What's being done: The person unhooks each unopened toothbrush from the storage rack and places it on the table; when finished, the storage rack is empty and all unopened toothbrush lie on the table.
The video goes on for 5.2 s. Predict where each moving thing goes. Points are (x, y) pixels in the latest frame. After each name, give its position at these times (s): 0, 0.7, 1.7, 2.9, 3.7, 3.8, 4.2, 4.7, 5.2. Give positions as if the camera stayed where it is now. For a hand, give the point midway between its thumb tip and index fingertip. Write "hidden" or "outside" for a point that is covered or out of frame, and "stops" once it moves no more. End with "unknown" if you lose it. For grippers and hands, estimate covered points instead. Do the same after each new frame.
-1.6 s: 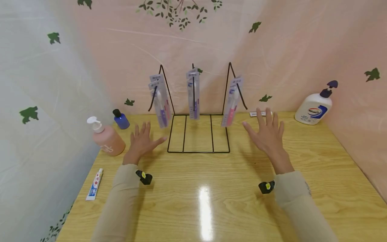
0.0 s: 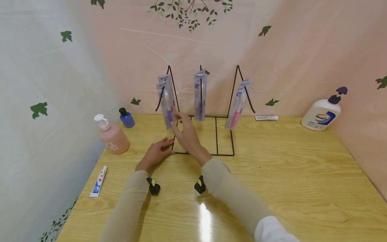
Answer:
packaged purple toothbrush: (166, 107) (164, 107) (172, 114) (178, 128) (176, 133) (178, 133) (195, 139) (225, 153) (255, 150)
right hand: (173, 117) (170, 104) (176, 108) (178, 119) (178, 125) (180, 125) (197, 133) (227, 143) (258, 140)

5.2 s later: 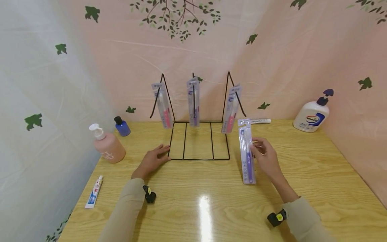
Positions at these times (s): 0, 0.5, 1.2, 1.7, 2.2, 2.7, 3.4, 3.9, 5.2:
packaged pink toothbrush: (163, 106) (163, 106) (163, 106) (163, 106) (163, 106) (163, 106) (163, 106) (161, 106) (170, 124)
right hand: (251, 142) (252, 136) (249, 141) (250, 143) (245, 139) (214, 137) (177, 121) (167, 104) (171, 114)

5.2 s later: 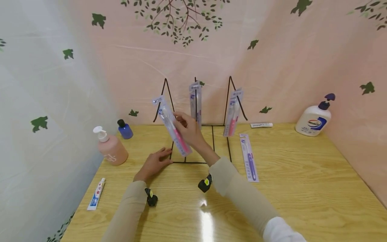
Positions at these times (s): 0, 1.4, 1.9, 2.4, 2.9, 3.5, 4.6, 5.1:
packaged pink toothbrush: (173, 126) (193, 146) (228, 158) (264, 155) (263, 157) stops
right hand: (173, 117) (194, 139) (229, 149) (266, 142) (266, 144) (265, 145) (205, 117) (200, 107)

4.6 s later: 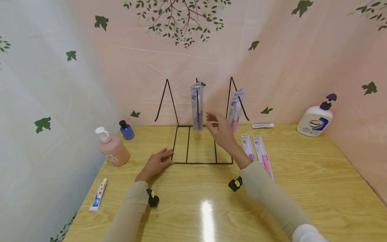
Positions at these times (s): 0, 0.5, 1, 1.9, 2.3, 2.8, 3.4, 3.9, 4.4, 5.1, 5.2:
packaged purple toothbrush: (197, 108) (197, 108) (198, 114) (207, 140) (212, 148) (237, 153) (280, 158) (280, 161) stops
right hand: (207, 117) (202, 107) (203, 108) (210, 132) (214, 139) (241, 145) (283, 146) (282, 149) (284, 151) (289, 142) (286, 142)

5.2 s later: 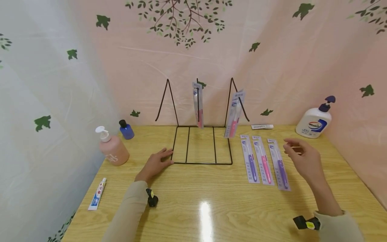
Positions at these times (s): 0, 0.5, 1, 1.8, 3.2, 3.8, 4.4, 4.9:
packaged pink toothbrush: (198, 105) (198, 105) (198, 105) (198, 105) (205, 125) (210, 140) (219, 152) (251, 159)
right hand: (285, 143) (255, 137) (221, 129) (204, 110) (207, 118) (210, 132) (216, 144) (245, 151)

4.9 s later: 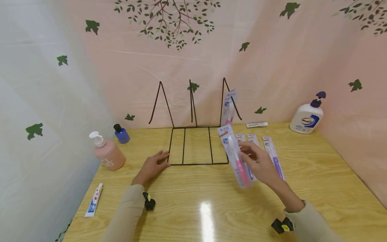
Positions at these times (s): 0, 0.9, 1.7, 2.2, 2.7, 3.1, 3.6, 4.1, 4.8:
packaged pink toothbrush: (235, 156) (293, 160) (289, 166) stops
packaged pink toothbrush: (229, 113) (229, 113) (229, 113) (229, 113) (229, 113) (229, 113) (229, 113) (227, 118) (235, 129)
right hand: (239, 149) (296, 148) (293, 156) (289, 137) (262, 122) (246, 116) (234, 112) (234, 112) (239, 119)

